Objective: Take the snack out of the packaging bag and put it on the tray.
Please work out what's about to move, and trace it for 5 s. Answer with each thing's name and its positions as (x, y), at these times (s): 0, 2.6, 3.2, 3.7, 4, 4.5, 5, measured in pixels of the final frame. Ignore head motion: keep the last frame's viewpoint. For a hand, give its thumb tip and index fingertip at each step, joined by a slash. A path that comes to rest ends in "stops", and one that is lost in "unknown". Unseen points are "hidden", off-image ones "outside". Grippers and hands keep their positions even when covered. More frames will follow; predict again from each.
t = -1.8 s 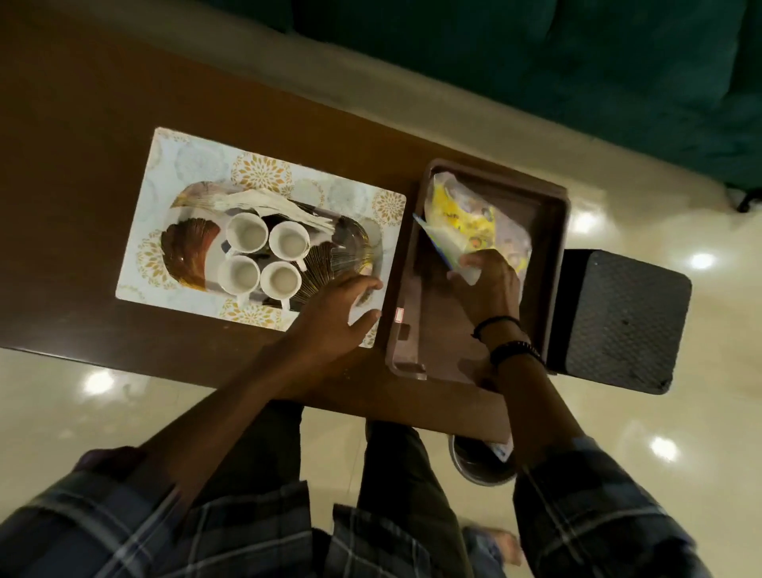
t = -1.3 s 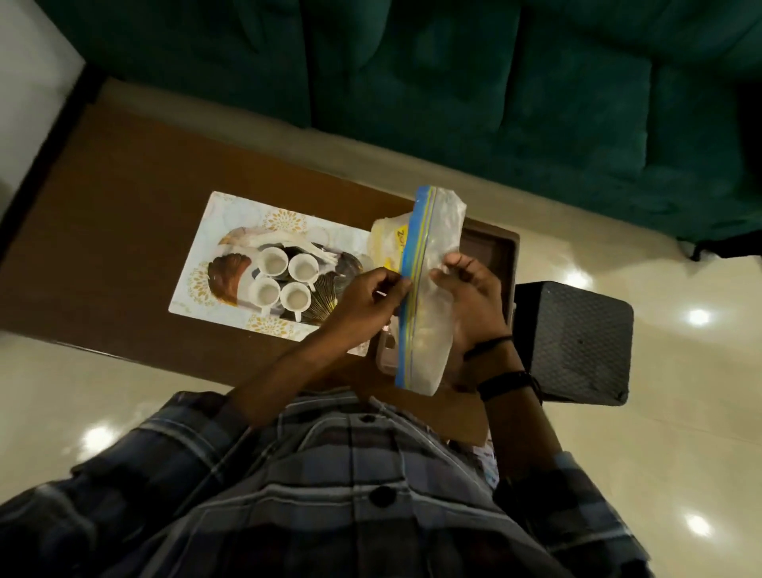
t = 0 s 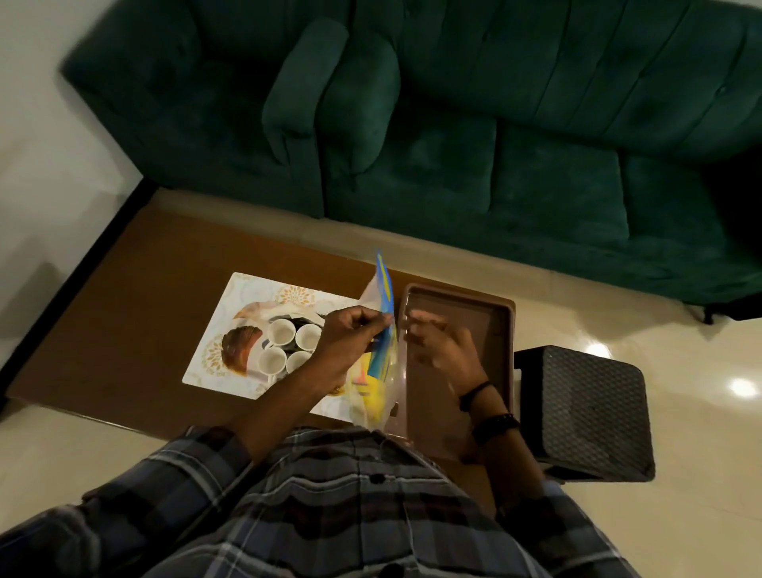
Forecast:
clear zip bag with blue seal: (374, 346) (362, 359) (338, 376) (351, 378) (349, 329) (392, 301) (385, 342)
yellow soya chunks packet: hidden hidden (444, 395) (429, 343) stops
yellow soya chunks packet: hidden hidden (479, 394) (473, 354) stops
left hand: (391, 321)/(391, 326) (274, 333)/(285, 336) (266, 357)/(281, 350) (285, 366)/(293, 351) (305, 337)/(299, 313) (261, 308)/(292, 307) (327, 315)/(335, 318)
right hand: (413, 325)/(403, 320) (440, 370)/(432, 361) (475, 409)/(475, 405) (462, 376)/(464, 379) (422, 351)/(403, 376) (454, 313)/(449, 302) (454, 309)/(439, 300)

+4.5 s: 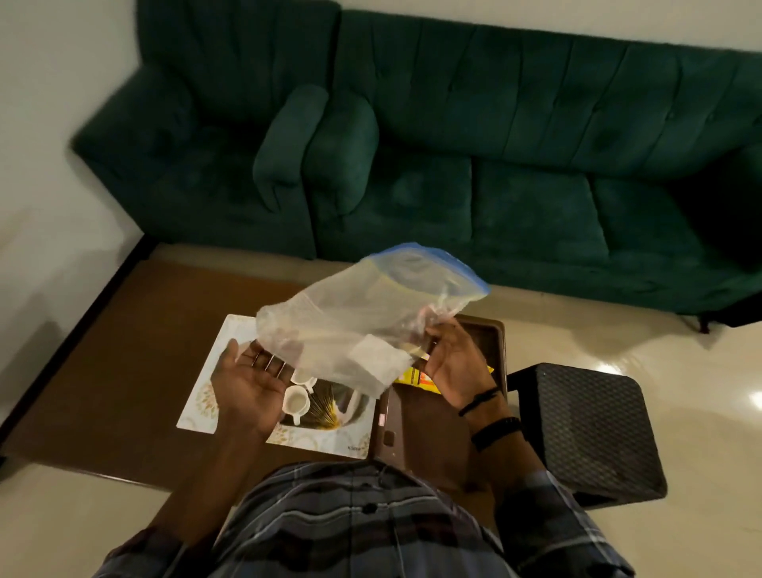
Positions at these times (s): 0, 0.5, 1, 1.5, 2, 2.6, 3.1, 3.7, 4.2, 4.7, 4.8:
clear zip bag with blue seal: (367, 319) (368, 359) (374, 341) (368, 351) (366, 350) (388, 373) (400, 396) (435, 454) (486, 528) outside outside
left hand: (244, 336)/(274, 334) (307, 338)/(316, 342) (294, 319)/(280, 296) (311, 342)/(300, 335) (354, 346)/(355, 326) (369, 357)/(386, 330) (399, 384)/(410, 357) (436, 432)/(453, 409) (504, 514)/(505, 498) (487, 514)/(490, 500) (482, 512)/(486, 499)
right hand: (425, 326)/(419, 316) (423, 322)/(410, 316) (433, 317)/(461, 283) (413, 346)/(428, 336) (389, 339)/(375, 324) (395, 367)/(416, 362) (415, 388)/(411, 374) (485, 488)/(490, 474) unknown

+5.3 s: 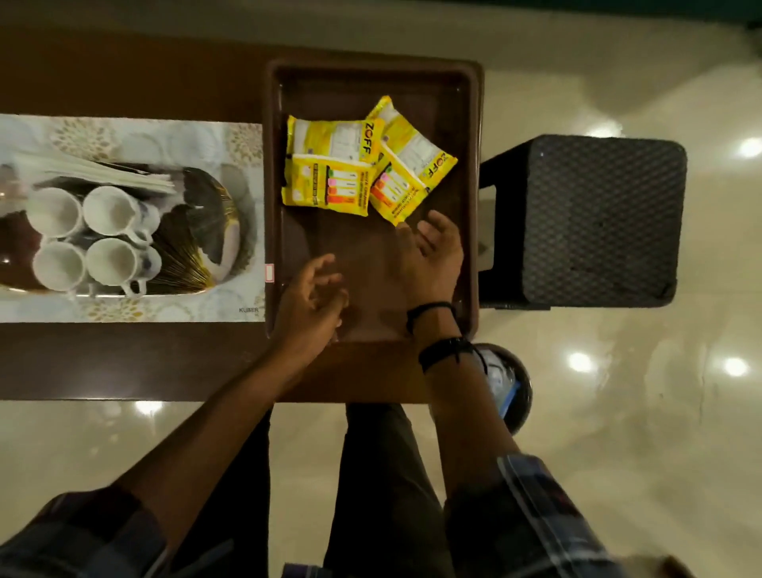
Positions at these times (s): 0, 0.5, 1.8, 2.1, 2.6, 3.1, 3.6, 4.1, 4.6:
yellow soya chunks packet: (329, 166) (331, 167) (192, 255) (96, 272) (17, 319) outside outside outside outside
yellow soya chunks packet: (408, 162) (408, 162) (380, 162) (261, 242) (84, 269) (202, 230) (199, 234) stops
left hand: (343, 288)/(335, 252) (370, 237)/(343, 151) (159, 247)/(137, 234) (71, 269)/(62, 257) (23, 305)/(10, 277) outside outside outside (134, 249)/(82, 199)
right hand: (403, 231)/(422, 216) (408, 204)/(420, 173) (378, 195)/(387, 182) (265, 257)/(265, 238) (13, 296)/(74, 270) (191, 229)/(209, 225) (179, 227)/(215, 217) (169, 229)/(243, 192) (265, 233)/(338, 193)

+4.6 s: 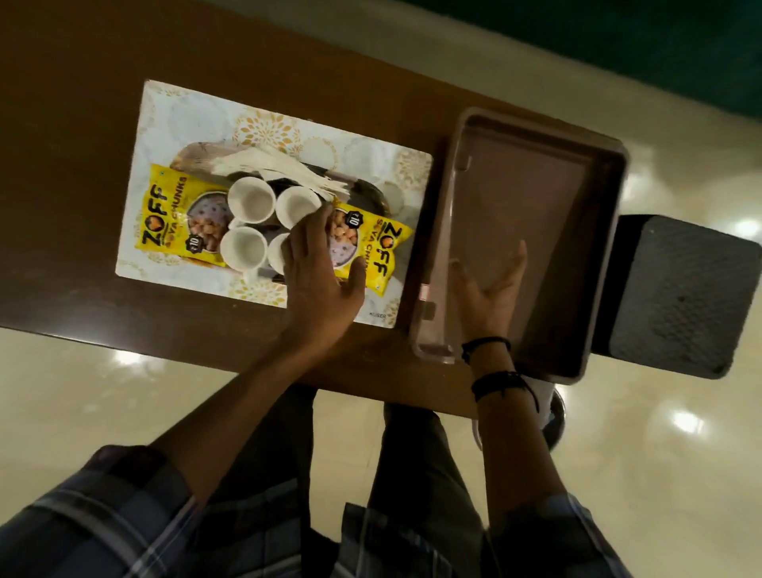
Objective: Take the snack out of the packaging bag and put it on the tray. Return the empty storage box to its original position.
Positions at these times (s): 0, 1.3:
brown plastic storage box: (522, 244) (713, 288)
left hand: (369, 264)/(335, 212) (624, 339)/(615, 309)
right hand: (460, 267)/(527, 246) (741, 399)/(747, 378)

